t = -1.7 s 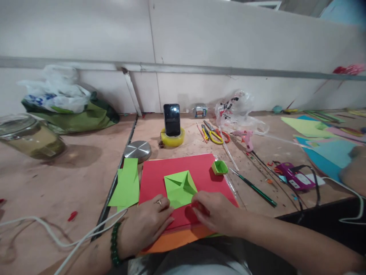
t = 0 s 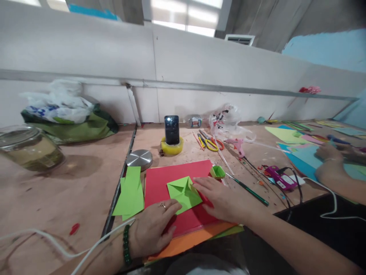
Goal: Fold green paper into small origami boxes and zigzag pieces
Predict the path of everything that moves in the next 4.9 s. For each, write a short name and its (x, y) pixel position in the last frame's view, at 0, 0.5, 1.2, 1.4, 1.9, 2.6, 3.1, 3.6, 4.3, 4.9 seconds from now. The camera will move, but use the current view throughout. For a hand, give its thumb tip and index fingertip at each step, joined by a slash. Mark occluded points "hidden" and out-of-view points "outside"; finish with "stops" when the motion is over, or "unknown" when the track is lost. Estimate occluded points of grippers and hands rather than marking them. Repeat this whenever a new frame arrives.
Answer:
folded green paper: (184, 194) (182, 190) (183, 187) (183, 188) (183, 200) (184, 204) (178, 200) (179, 200) (180, 206) (182, 178)
left hand: (169, 224)/(182, 207) (180, 210)/(185, 205) (179, 194)/(182, 192) (175, 197)/(181, 201) (184, 240)/(188, 224) (178, 235)/(183, 226) (197, 241)/(194, 220) (202, 263)/(195, 220) (171, 211)/(170, 185) (172, 183)/(175, 177)

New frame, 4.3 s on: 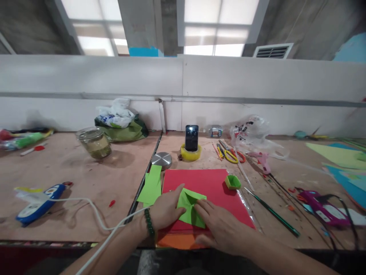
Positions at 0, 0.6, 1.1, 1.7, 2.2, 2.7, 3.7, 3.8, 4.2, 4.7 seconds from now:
folded green paper: (192, 207) (195, 179) (197, 175) (199, 181) (195, 179) stops
left hand: (183, 209)/(185, 186) (186, 181)/(189, 176) (188, 190)/(196, 178) (194, 190)/(193, 170) (192, 184)/(197, 185) (193, 178)/(193, 184) (194, 178)/(193, 189) (194, 179)/(193, 188) (196, 184)/(195, 187) (195, 181)/(196, 186)
right hand: (196, 242)/(192, 211) (212, 186)/(206, 172) (205, 181)/(202, 182) (205, 187)/(200, 178) (203, 182)/(205, 180) (201, 180)/(210, 183) (199, 182)/(197, 183) (199, 182)/(196, 182) (199, 184)/(198, 185) (199, 184)/(198, 185)

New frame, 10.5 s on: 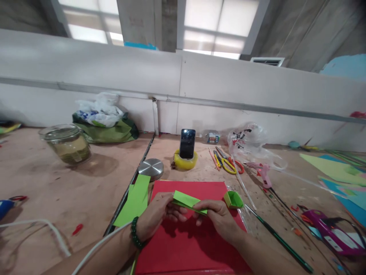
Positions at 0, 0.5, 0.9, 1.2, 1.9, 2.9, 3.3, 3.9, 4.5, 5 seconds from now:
folded green paper: (189, 202) (189, 203) (188, 204) (189, 210) (198, 219) (198, 228) (199, 232) stops
left hand: (179, 190)/(184, 204) (186, 200)/(182, 205) (185, 199)/(179, 210) (189, 203)/(184, 216) (192, 207)/(188, 227) (190, 223)/(189, 237) (190, 226)/(189, 239) (188, 226)/(187, 241) (189, 228)/(191, 242) (195, 220)/(193, 237)
right hand: (202, 213)/(193, 210) (205, 215)/(195, 215) (195, 215)/(193, 218) (201, 216)/(197, 213) (194, 214)/(195, 226) (192, 223)/(193, 238) (192, 232)/(193, 243) (190, 236)/(192, 245) (188, 233)/(192, 245) (186, 233)/(190, 245)

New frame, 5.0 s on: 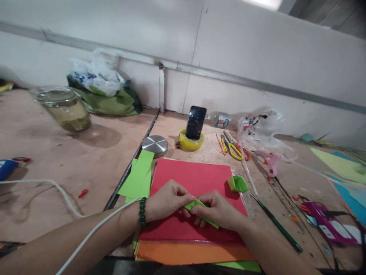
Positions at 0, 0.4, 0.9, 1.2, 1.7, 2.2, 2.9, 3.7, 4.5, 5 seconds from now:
folded green paper: (200, 211) (202, 211) (195, 204) (196, 197) (197, 196) (195, 193) (191, 191) (191, 197) (194, 199) (195, 198)
left hand: (198, 198)/(194, 212) (201, 204)/(190, 211) (199, 204)/(187, 209) (202, 207)/(192, 219) (200, 205)/(191, 217) (202, 205)/(186, 215) (201, 203)/(186, 212) (185, 203)/(192, 189) (188, 205)/(195, 199) (186, 219)/(190, 205)
right hand: (189, 209)/(190, 218) (187, 209)/(191, 219) (194, 207)/(201, 211) (202, 205)/(198, 203) (208, 192)/(206, 200) (206, 186)/(208, 197) (198, 192)/(194, 180) (203, 196)/(197, 181) (204, 198)/(194, 187) (206, 200)/(199, 205)

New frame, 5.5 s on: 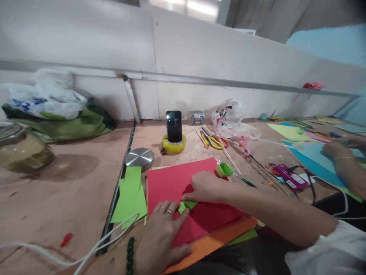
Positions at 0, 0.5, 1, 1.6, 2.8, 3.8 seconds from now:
left hand: (189, 250)/(188, 212) (190, 256)/(189, 215) (188, 248)/(189, 219) (185, 247)/(186, 222) (182, 247)/(189, 223) (182, 254)/(185, 228)
right hand: (182, 198)/(195, 191) (190, 194)/(200, 192) (198, 186)/(207, 192) (179, 206)/(188, 207) (195, 195)/(204, 201) (182, 205)/(187, 206)

